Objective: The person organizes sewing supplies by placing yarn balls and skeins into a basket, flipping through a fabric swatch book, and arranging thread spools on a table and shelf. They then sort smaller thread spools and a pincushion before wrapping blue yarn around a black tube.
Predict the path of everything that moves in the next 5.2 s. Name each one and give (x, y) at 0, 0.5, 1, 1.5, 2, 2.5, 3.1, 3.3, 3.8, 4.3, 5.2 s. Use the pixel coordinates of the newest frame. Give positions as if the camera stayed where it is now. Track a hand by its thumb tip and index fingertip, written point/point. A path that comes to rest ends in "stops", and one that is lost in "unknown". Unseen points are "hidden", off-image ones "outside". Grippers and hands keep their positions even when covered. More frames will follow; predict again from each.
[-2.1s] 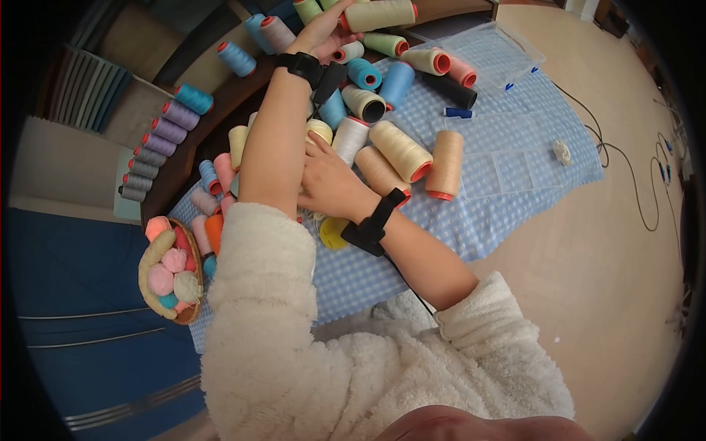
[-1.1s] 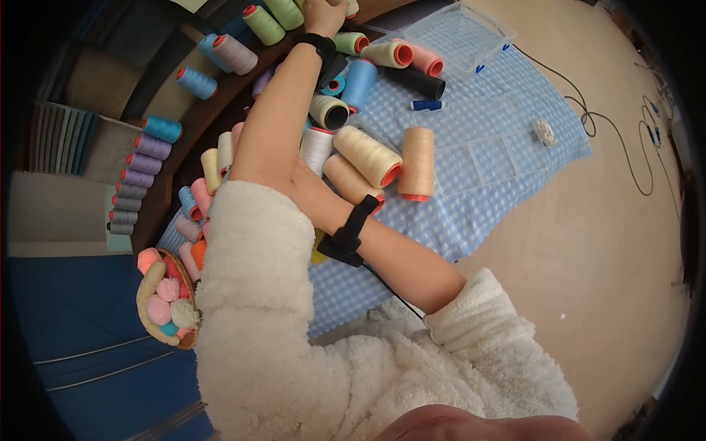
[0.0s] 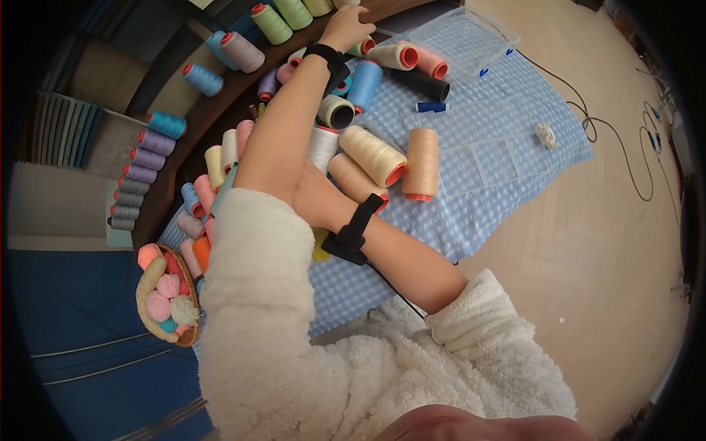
cream thread spool: (394, 56) (382, 28) (295, 4) (352, 9) (352, 8) (353, 2) stops
tan thread spool: (421, 164) (421, 164) (421, 164) (421, 164) (421, 164) (421, 164) (424, 154) (406, 86) (381, 96) (384, 88) (309, 11)
left hand: (373, 26)/(364, 10) (379, 26)/(372, 15) outside (360, 9)/outside (344, 8)/(333, 4) (373, 30)/(371, 20) (449, 133)/(422, 117) (414, 71)/(392, 56) (377, 102)/(390, 78) (378, 101)/(395, 81) (303, 6)/(314, 4)
right hand: (254, 200)/(247, 156) (251, 201)/(247, 157) (260, 210)/(244, 171) (255, 202)/(244, 160) (254, 195)/(247, 159) (254, 203)/(246, 164) (259, 211)/(248, 175) (263, 212)/(247, 181) (264, 217)/(247, 190) (260, 216)/(243, 188) (262, 215)/(241, 183)

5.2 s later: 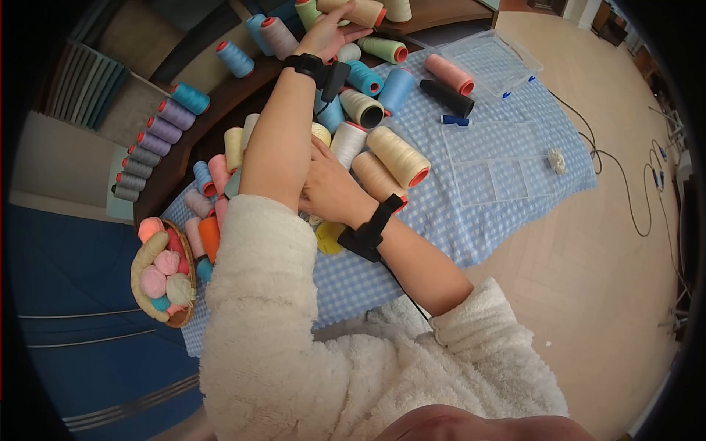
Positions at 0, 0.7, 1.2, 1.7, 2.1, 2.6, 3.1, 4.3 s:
tan thread spool: (356, 10) (357, 17) (388, 11) stops
salmon pink thread spool: (449, 74) (449, 74) (449, 74) (449, 74) (454, 78) (448, 77) (426, 38) (377, 11)
left hand: (350, 4)/(360, 5) (358, 10)/(365, 11) (397, 12)/outside (391, 16)/(377, 2) (431, 77)/(451, 64) (423, 76)/(433, 58) (415, 31)/(415, 15) (373, 20)/outside
right hand: (283, 200)/(267, 164) (282, 198)/(268, 164) (285, 176)/(281, 144) (287, 183)/(278, 149) (281, 183)/(283, 147) (279, 184)/(283, 144) (281, 188)/(277, 151) (285, 184)/(278, 148)

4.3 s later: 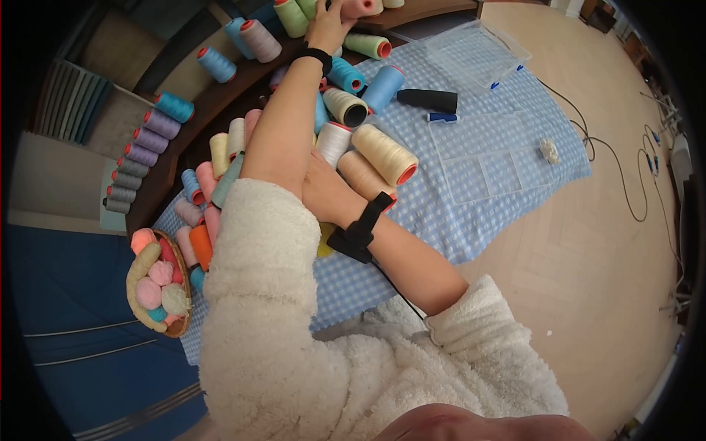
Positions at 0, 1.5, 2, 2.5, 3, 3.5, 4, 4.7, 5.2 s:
salmon pink thread spool: (357, 7) (332, 11) stops
light green thread spool: (367, 45) (369, 48) (370, 49) (371, 51) (368, 23) (307, 12) hidden hidden (299, 26)
left hand: (354, 16)/outside (364, 54)/(386, 39) (366, 64)/(381, 46) (371, 56)/(362, 36) (368, 27)/(362, 26) (331, 16)/(317, 6) (324, 22)/(303, 24) (318, 26)/(321, 25) (362, 65)/(341, 52)
right hand: (269, 189)/(260, 153) (268, 189)/(266, 152) (264, 193)/(266, 149) (271, 196)/(260, 171) (269, 202)/(255, 165) (271, 204)/(253, 169) (273, 198)/(257, 165) (280, 203)/(265, 180) (281, 210)/(266, 186)

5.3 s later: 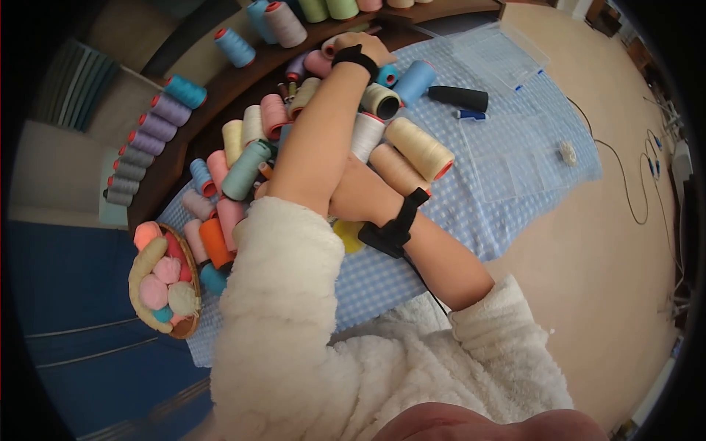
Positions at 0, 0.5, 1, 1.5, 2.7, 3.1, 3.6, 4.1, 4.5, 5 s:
turquoise thread spool: (385, 74) (300, 17) (197, 77) (185, 91) (191, 83) stops
dusty blue thread spool: (340, 102) (340, 102) (340, 102) (340, 102) (340, 102) (340, 102) (340, 101) (327, 92) (212, 68) (221, 59)
left hand: (396, 61)/(371, 47) (314, 3)/outside (203, 64)/(200, 71) (179, 75)/(205, 72) (231, 78)/(224, 72) (237, 65)/(234, 63) (319, 97)/(348, 82) (305, 99)/(326, 67) (228, 64)/(203, 71) (231, 66)/(228, 70)

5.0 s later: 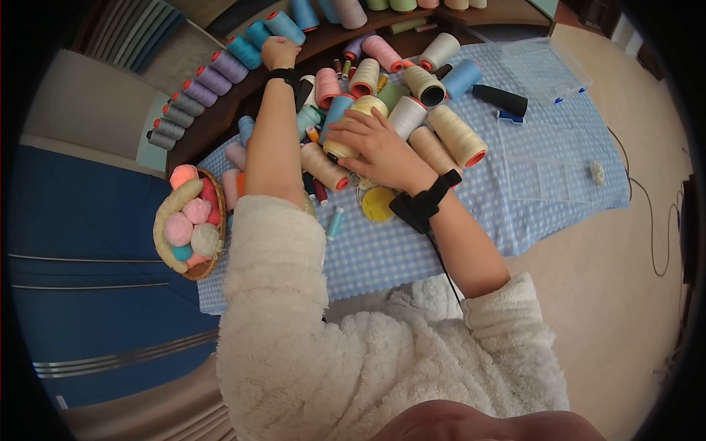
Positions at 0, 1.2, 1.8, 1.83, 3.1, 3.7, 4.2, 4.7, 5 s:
sky blue thread spool: (304, 13) (318, 8) (310, 17) stops
pale mauve thread spool: (350, 12) (350, 12) (350, 12) (350, 12) (365, 10) (386, 8) (384, 7) (380, 7) (377, 6)
left hand: (292, 37)/(290, 41) (332, 24)/(308, 22) (321, 34)/(311, 31) (326, 33)/(317, 28) (383, 20)/(368, 11) (392, 13)/(375, 11) (317, 112)/(332, 96) (295, 199)/(293, 178) (274, 207)/(270, 189)
right hand: (343, 161)/(329, 137) (343, 162)/(330, 138) (343, 162)/(330, 139) (343, 162)/(330, 139) (343, 162)/(329, 135) (346, 160)/(332, 133) (344, 161)/(331, 135) (342, 160)/(326, 139) (270, 271)/(252, 258)

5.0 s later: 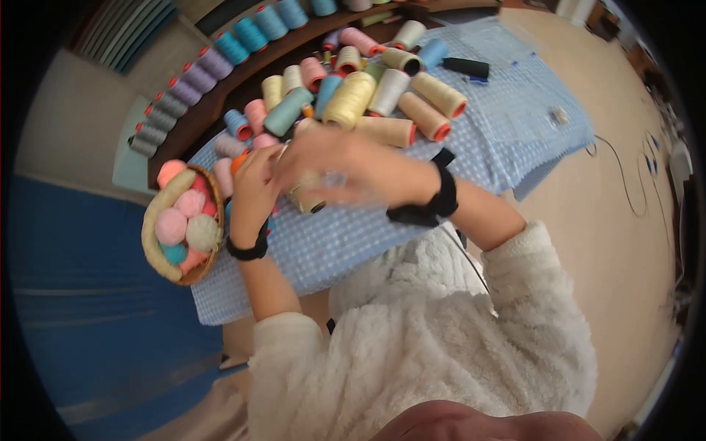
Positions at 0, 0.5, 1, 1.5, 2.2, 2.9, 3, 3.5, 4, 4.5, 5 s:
light blue thread spool: (328, 94) (328, 94) (328, 94) (328, 94) (328, 94) (326, 89) (319, 80) (292, 32) (308, 9) (314, 6) (314, 14)
left hand: (287, 166)/(282, 148) (286, 176)/(282, 159) (292, 175)/(289, 160) (295, 176)/(293, 160) (304, 134)/(297, 113) (332, 88)/(325, 79) (328, 79)/(325, 70) (282, 30)/(290, 32) (324, 13)/(287, 12) outside outside
right hand: (311, 198)/(289, 186) (299, 379)/(291, 375) (283, 363)/(275, 361) (275, 354)/(268, 354) (355, 126)/(342, 108) (366, 127)/(348, 105) stops

